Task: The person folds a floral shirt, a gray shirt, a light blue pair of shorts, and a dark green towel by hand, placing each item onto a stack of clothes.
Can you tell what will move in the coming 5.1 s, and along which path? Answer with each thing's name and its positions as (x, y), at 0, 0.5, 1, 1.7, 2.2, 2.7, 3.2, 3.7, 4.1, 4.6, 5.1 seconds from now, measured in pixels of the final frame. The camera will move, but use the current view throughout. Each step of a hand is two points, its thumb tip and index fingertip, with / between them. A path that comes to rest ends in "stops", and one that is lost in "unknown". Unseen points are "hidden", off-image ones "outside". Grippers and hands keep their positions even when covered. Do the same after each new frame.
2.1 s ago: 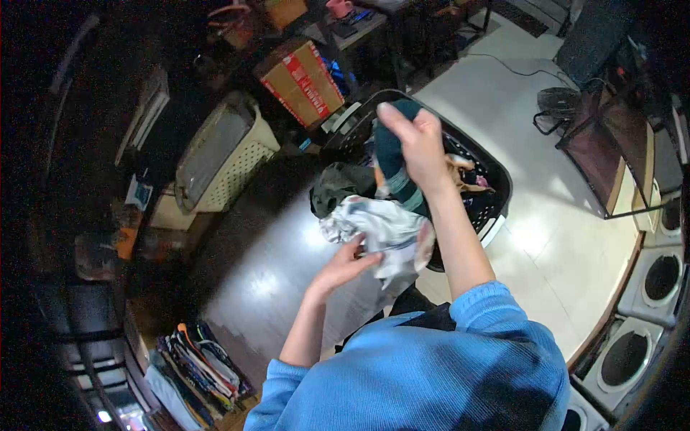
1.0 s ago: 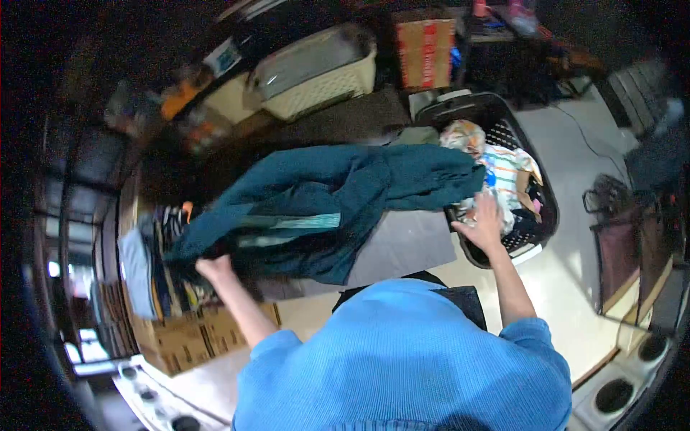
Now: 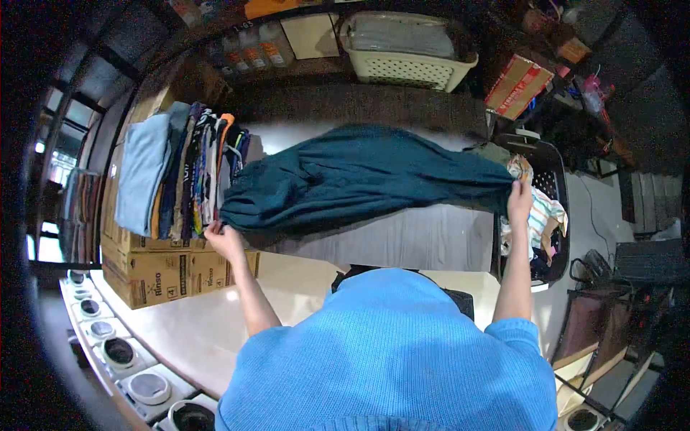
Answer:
dark teal long-sleeved dress with light stripes: (361, 178) (348, 179) (261, 168) (396, 176) (485, 222) (613, 236) (401, 172) (421, 166) (410, 165) (479, 50) (456, 165)
left hand: (223, 223)/(212, 221) (369, 134)/(378, 117) (206, 140)/(231, 118) (247, 136)/(242, 119) (286, 89)/(311, 72) (557, 309)/(570, 282) (240, 204)/(257, 191) (276, 177)/(287, 181) (147, 170)/(165, 164) (109, 46)/(114, 39) (156, 171)/(157, 173)
right hand: (516, 181)/(517, 181) (358, 105)/(356, 86) (308, 189)/(311, 179) (564, 125)/(553, 116) (596, 236)/(593, 219) unknown

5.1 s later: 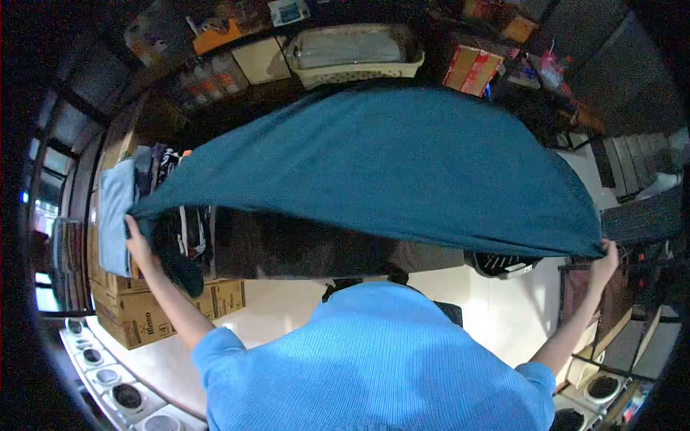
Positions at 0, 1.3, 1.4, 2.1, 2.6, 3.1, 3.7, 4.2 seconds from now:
dark teal long-sleeved dress with light stripes: (388, 167) (368, 181) (375, 198) (326, 182) (323, 184) (286, 203) (273, 209) (266, 207)
left hand: (128, 215)/(130, 216) (204, 190)/(195, 194) (223, 200)/(203, 199) (192, 165)/(198, 165) (229, 224)/(223, 224) (212, 262)/(208, 262) (246, 244)/(224, 240) (249, 244)/(225, 239)
right hand: (603, 253)/(604, 243) (562, 190)/(567, 187) (538, 191)/(542, 183) (411, 237)/(414, 213) (413, 255)/(414, 232) (399, 239)/(403, 239) (253, 141)/(257, 133) (251, 103)/(239, 98)

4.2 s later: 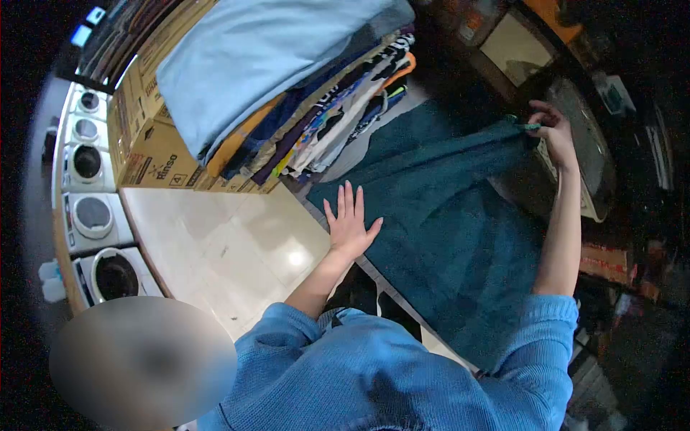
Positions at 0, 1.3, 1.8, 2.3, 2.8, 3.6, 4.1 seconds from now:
dark teal long-sleeved dress with light stripes: (447, 232) (474, 267) (484, 281) (501, 287) (521, 310) (527, 307) (529, 310)
left hand: (379, 220)/(358, 188) (397, 222)/(393, 192) (398, 225)/(393, 191) (389, 218)/(391, 193) (494, 330)/(505, 317) (492, 300)/(496, 294) (495, 305)/(506, 298)
right hand: (537, 132)/(531, 106) (468, 260)/(469, 260) (481, 287)/(499, 287) (461, 305)/(464, 301) (542, 357)/(550, 349) (572, 340)/(577, 333) (537, 374)/(543, 372)

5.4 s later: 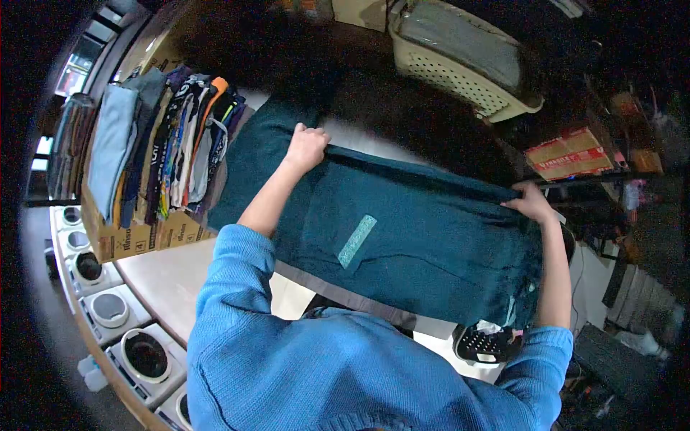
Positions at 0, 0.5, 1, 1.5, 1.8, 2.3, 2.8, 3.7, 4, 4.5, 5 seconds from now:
dark teal long-sleeved dress with light stripes: (388, 226) (407, 249) (414, 268) (420, 262) (433, 270) (412, 253) (386, 260) (291, 219) (288, 222) (310, 226) (313, 230)
left hand: (318, 147)/(322, 145) (309, 165)/(312, 163) (366, 263)/(376, 233) (468, 286)/(484, 278) (471, 289)/(491, 282) (463, 306)/(472, 301) (378, 265)/(377, 241) (244, 155)/(250, 165) (257, 148)/(258, 155) (235, 141)/(231, 144) (246, 162)/(247, 164)
right hand: (506, 205)/(516, 188) (553, 238)/(552, 223) (494, 294)/(494, 289) (520, 292)/(520, 291) (578, 280)/(581, 275) (529, 331)/(536, 322) (447, 296)/(456, 276) (308, 142)/(313, 140) (254, 253)/(256, 246) (250, 273)/(256, 264) (299, 273)/(294, 258)

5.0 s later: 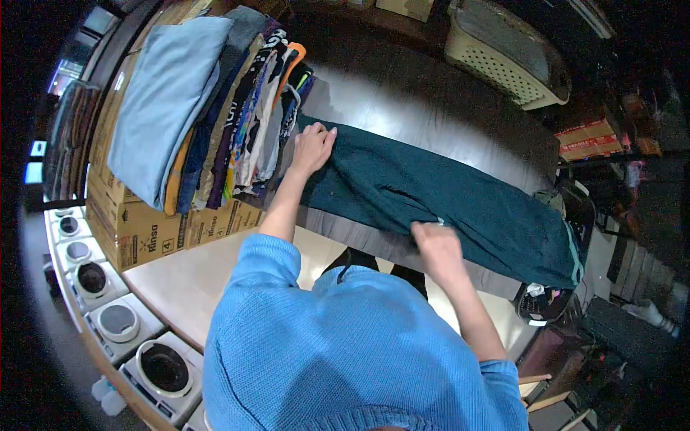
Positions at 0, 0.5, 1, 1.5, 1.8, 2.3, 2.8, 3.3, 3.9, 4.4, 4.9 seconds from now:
dark teal long-sleeved dress with light stripes: (431, 199) (440, 203) (455, 211) (454, 209) (445, 206) (470, 219) (512, 231) (533, 244) (549, 247) (536, 242) (531, 243)
left hand: (336, 133)/(329, 138) (352, 132)/(340, 126) (371, 198)/(363, 162) (404, 202)/(398, 168) (402, 202)/(397, 168) (402, 204)/(397, 170) (408, 205)/(407, 171) (509, 257)/(511, 252) (508, 243)/(506, 240) (528, 249)/(533, 232) (513, 252)/(528, 237)
right hand: (425, 243)/(419, 228) (457, 233)/(465, 220) (462, 202)/(470, 195) (466, 193)/(475, 193) (514, 205)/(520, 197) (482, 196)/(494, 202) (548, 263)/(553, 256) (578, 276)/(580, 270) (599, 283)/(598, 280) (576, 262)/(578, 248) (587, 264)/(589, 254)

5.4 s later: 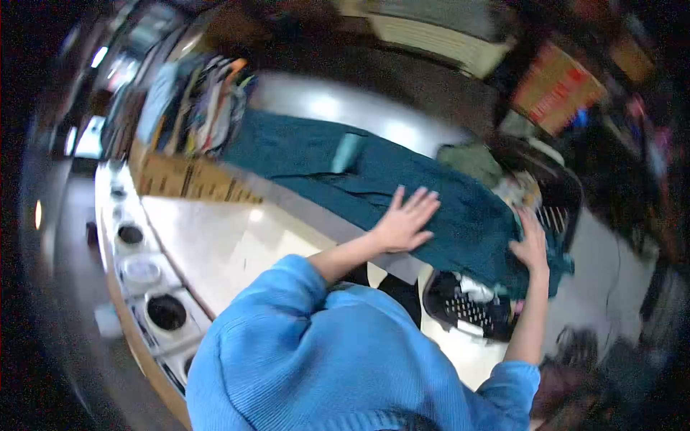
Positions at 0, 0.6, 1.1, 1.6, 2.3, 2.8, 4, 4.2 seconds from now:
dark teal long-sleeved dress with light stripes: (399, 194) (364, 180) (366, 184) (296, 163) (316, 165) (325, 166) (298, 156) (299, 152)
left hand: (429, 235)/(434, 201) (423, 215)/(424, 187) (421, 219)/(425, 193) (385, 205)/(401, 205) (336, 201)/(358, 197) (383, 226)/(391, 231) (276, 110)/(273, 92) (274, 108)/(273, 105)
right hand: (512, 244)/(522, 211) (492, 256)/(500, 231) (498, 268)/(496, 242) (286, 110)/(296, 127) (408, 166)/(414, 154) (415, 163)/(421, 150) (376, 187)/(393, 172) (377, 187)/(395, 171)

